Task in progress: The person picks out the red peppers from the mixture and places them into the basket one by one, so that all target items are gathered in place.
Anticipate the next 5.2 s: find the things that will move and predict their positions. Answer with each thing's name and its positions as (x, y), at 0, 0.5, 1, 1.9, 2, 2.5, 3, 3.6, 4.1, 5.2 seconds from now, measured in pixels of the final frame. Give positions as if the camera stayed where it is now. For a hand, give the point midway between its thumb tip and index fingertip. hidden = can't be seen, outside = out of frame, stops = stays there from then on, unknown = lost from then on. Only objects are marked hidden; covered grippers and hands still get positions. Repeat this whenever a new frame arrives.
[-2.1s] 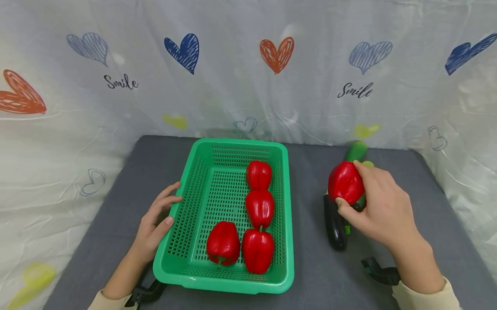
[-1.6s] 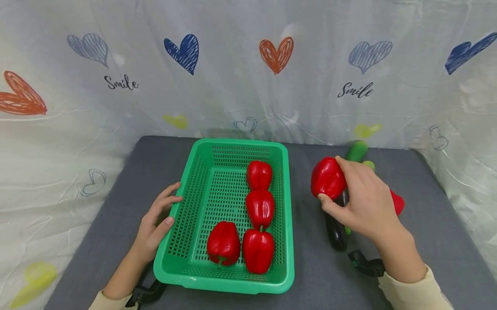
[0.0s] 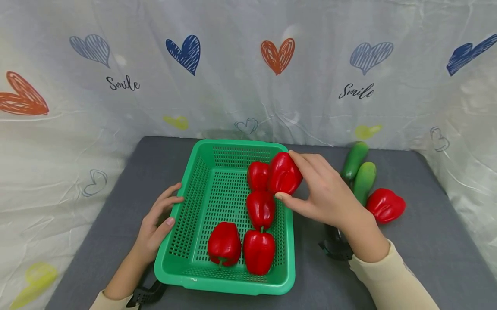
red bell pepper: (285, 175) (269, 176) (254, 179) (243, 189) (242, 189) (235, 190) (231, 194) (229, 201) (230, 203) (231, 205)
right hand: (282, 174) (265, 177) (251, 180) (240, 191) (239, 191) (233, 191) (228, 195) (225, 202) (223, 205) (225, 201)

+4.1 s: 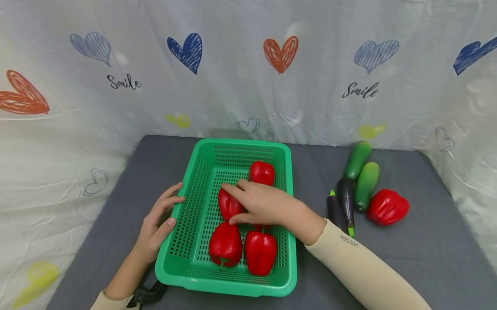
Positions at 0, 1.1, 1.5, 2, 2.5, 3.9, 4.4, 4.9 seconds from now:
right hand: (224, 205) (227, 201) (227, 200) (228, 198) (229, 198) (247, 200) (257, 198) (267, 195)

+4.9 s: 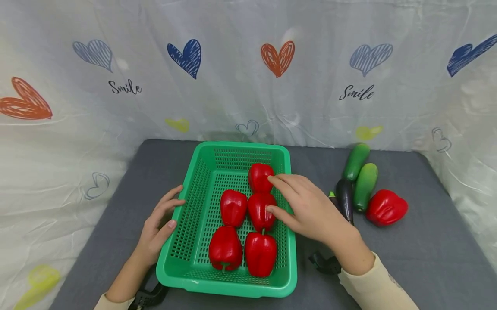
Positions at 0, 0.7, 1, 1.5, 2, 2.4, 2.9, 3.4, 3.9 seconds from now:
right hand: (267, 196) (282, 197) (292, 199) (306, 199) (322, 200) (339, 197) (355, 196) (369, 202) (378, 206)

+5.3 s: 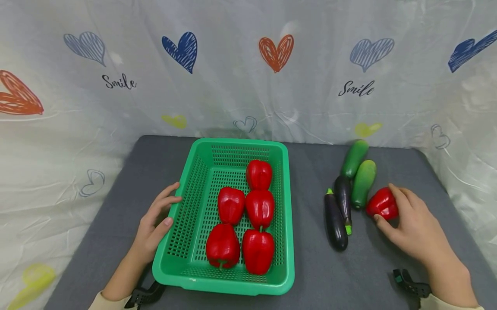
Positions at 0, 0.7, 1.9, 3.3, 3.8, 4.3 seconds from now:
red bell pepper: (384, 204) (383, 203) (377, 198) (344, 187) (339, 185) (329, 179)
right hand: (382, 202) (380, 202) (371, 200) (337, 188) (332, 185) (323, 180)

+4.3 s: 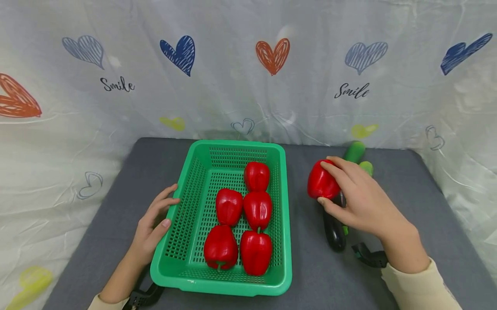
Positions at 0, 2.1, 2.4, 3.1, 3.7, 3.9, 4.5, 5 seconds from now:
red bell pepper: (325, 180) (279, 165) (273, 162) (263, 151) (246, 148) (238, 149) (235, 152) (229, 161)
right hand: (320, 180) (273, 170) (267, 167) (257, 156) (239, 151) (232, 151) (227, 155) (221, 163)

